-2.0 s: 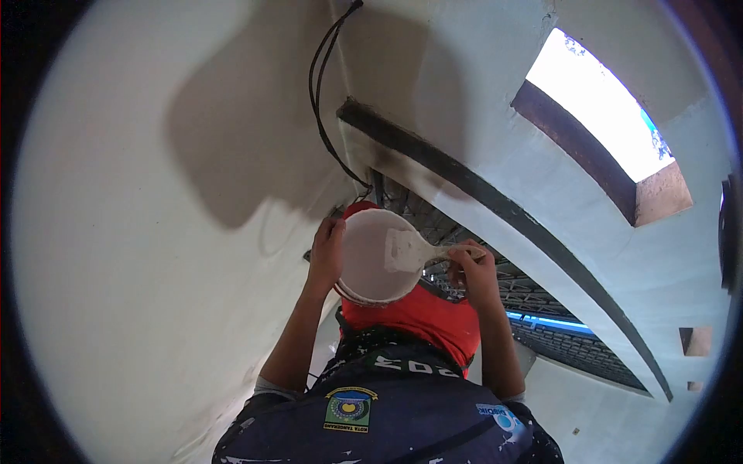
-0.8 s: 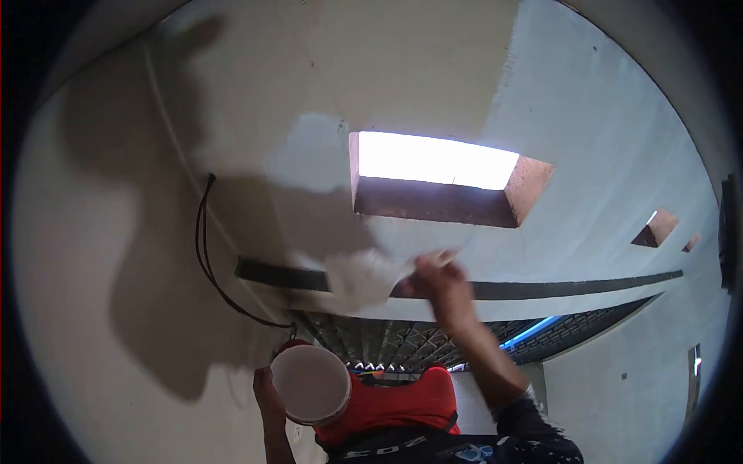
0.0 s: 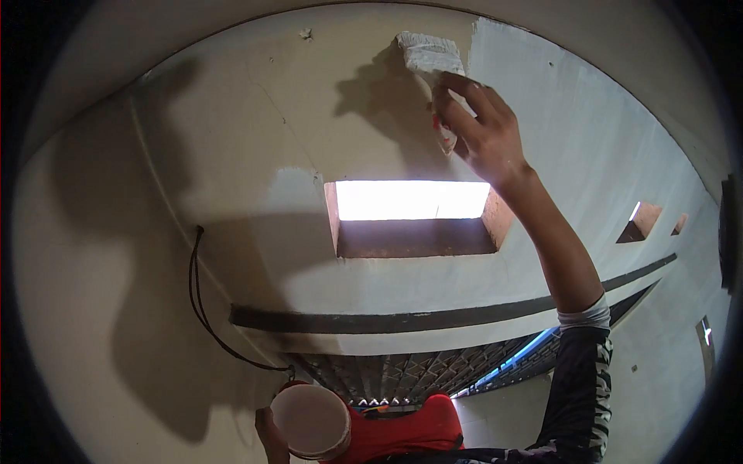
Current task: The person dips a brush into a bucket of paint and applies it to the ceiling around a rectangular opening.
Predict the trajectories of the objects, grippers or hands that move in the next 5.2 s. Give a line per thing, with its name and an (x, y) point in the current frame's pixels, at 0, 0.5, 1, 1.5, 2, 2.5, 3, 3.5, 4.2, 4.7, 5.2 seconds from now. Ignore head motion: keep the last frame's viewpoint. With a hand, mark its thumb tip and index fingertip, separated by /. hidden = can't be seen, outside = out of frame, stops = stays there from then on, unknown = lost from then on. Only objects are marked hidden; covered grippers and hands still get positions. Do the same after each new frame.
wide paintbrush: (437, 77) (461, 92) (449, 180) (479, 51) (466, 142) (471, 143) (497, 70) (454, 209) (438, 226) (453, 217) (455, 219)
right hand: (445, 116)/(440, 100) (480, 114)/(490, 103) (462, 178)/(458, 170) (495, 78)/(488, 67) (489, 150)/(484, 139) (480, 149)/(481, 142) (504, 88)/(503, 76) (463, 215)/(464, 207) (443, 247)/(449, 244) (459, 234)/(461, 227) (460, 235)/(467, 231)

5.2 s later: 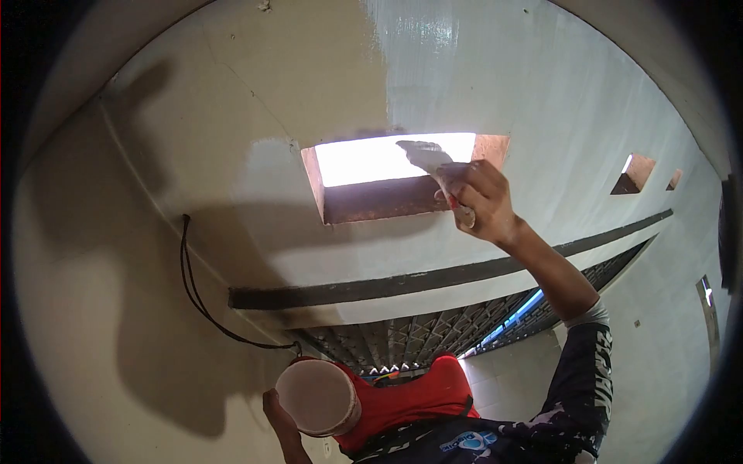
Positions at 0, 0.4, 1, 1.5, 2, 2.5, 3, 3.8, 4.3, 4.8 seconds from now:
wide paintbrush: (438, 169) (441, 174) (453, 134) (434, 162) (422, 172) (395, 148) (382, 157) (407, 169) stops
right hand: (446, 186)/(451, 180) (450, 187)/(452, 180) (460, 157)/(462, 150) (443, 183)/(446, 176) (424, 202)/(422, 196) (380, 185)/(380, 173) (402, 188)/(397, 176) (415, 192)/(416, 188) (412, 192)/(411, 186) (417, 177)/(413, 167)

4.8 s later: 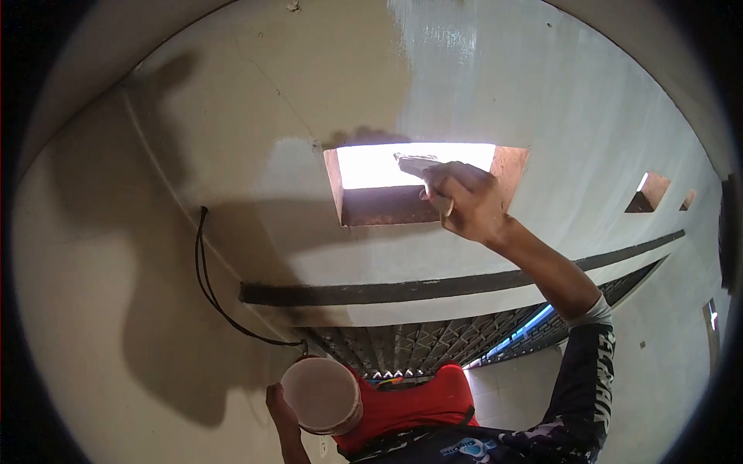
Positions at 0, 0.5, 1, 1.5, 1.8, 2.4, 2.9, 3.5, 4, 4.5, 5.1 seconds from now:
wide paintbrush: (424, 174) (415, 155) (422, 15) (413, 176) (439, 18) (478, 62) (469, 153) (469, 1) (466, 23) (464, 32) (515, 55)
right hand: (436, 185)/(433, 175) (429, 178)/(424, 171) (435, 46)/(433, 41) (430, 191)/(421, 179) (454, 50)/(455, 46) (481, 90)/(489, 85) (478, 164)/(483, 161) (484, 18)/(474, 3) (484, 34)/(474, 19) (485, 49)/(476, 36) (543, 60)/(538, 59)

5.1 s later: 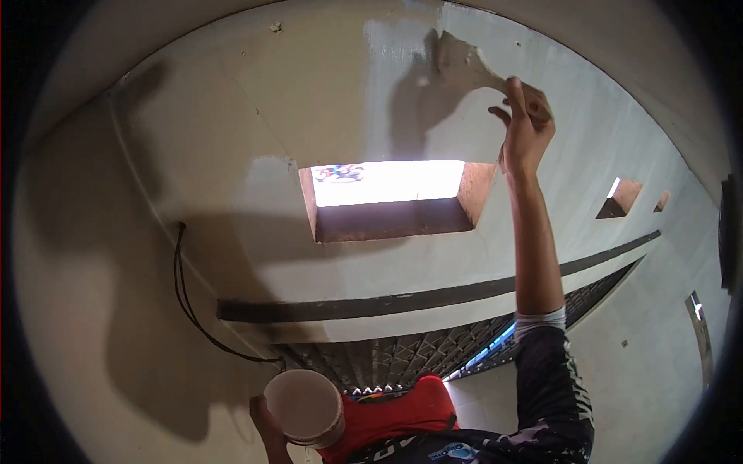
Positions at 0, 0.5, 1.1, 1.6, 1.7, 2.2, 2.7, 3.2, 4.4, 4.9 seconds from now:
wide paintbrush: (482, 75) (484, 93) (462, 65) (433, 36) (434, 37) (439, 37) (424, 58) (434, 88) (398, 63) (383, 42)
right hand: (508, 79)/(504, 78) (554, 120)/(505, 95) (481, 87)/(460, 87) (446, 54)/(436, 62) (447, 58)/(435, 63) (449, 54)/(442, 62) (437, 72)/(425, 78) (442, 105)/(431, 110) (400, 79)/(388, 85) (386, 62)/(373, 69)

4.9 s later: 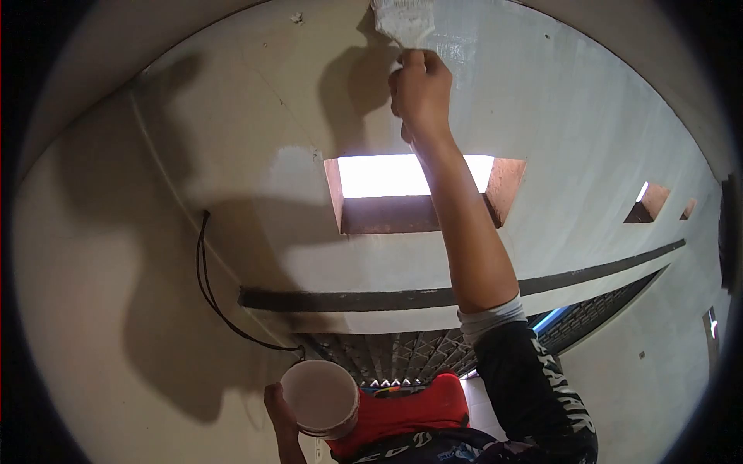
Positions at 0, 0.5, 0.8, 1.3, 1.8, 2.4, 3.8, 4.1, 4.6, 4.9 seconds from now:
wide paintbrush: (407, 32) (403, 30) (392, 46) (380, 58) (364, 71) (355, 67) (370, 139) (357, 213) (391, 86) (392, 89)
right hand: (411, 52)/(398, 60) (406, 49)/(395, 54) (396, 66)/(386, 75) (381, 76)/(373, 85) (362, 86)/(361, 91) (353, 83)/(350, 90) (373, 179)/(378, 140) (377, 225)/(372, 213) (401, 138)/(399, 103) (382, 127)/(385, 86)

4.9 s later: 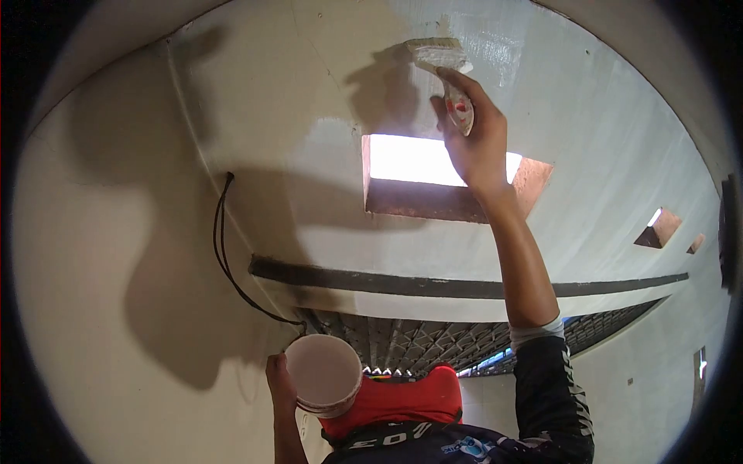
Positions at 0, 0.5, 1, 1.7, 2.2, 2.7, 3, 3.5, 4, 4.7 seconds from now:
wide paintbrush: (448, 74) (357, 324) (312, 380) (319, 375) (363, 348) (365, 346) (363, 346) (362, 357) (369, 359) (418, 193)
right hand: (434, 108)/(441, 71) (362, 316)/(360, 311) (308, 385)/(316, 378) (315, 373)/(321, 364) (374, 334)/(377, 338) (384, 333)/(383, 340) (384, 328)/(369, 336) (374, 341)/(369, 343) (383, 346)/(380, 349) (444, 193)/(439, 194)

